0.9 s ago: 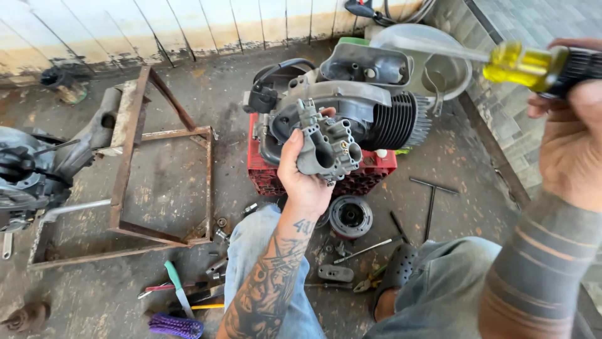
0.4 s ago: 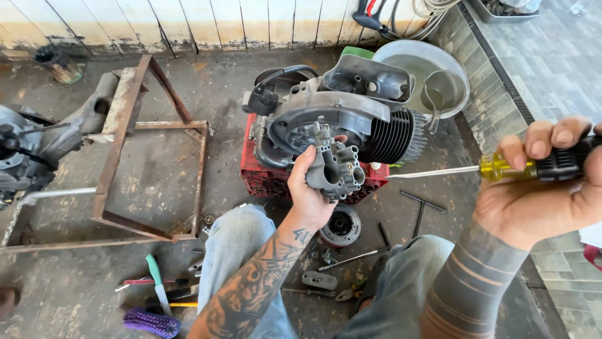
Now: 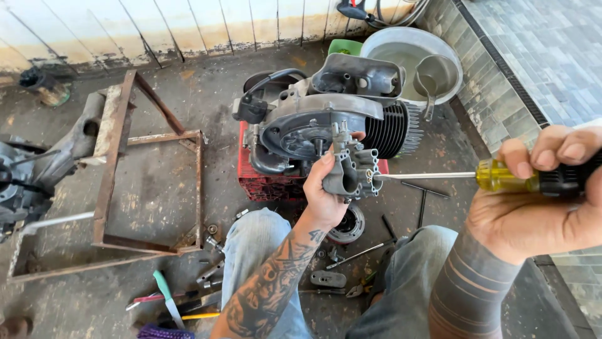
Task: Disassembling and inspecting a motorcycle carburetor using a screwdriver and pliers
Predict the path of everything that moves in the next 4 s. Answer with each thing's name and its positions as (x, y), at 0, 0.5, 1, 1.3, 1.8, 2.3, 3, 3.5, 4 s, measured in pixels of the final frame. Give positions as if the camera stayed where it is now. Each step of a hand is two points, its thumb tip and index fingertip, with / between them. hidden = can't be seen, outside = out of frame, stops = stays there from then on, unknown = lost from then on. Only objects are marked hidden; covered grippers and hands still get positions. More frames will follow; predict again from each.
yellow and black screwdriver: (499, 176) (499, 174) (485, 180) (476, 187) (487, 158) (478, 160) (479, 179) (494, 173) (489, 177)
left hand: (331, 158)/(360, 133) (332, 164)/(360, 131) (330, 167)/(346, 127) (326, 161)/(354, 134) (327, 159)/(356, 135) (323, 152)/(356, 135) (333, 153)/(367, 142) (340, 158)/(369, 139) (336, 168)/(342, 126)
right hand: outside/(585, 162) (592, 163)/outside (585, 165)/(569, 168) (577, 187)/(570, 184) outside/(579, 118) outside/(583, 124) outside outside/(590, 151) outside/(588, 141)

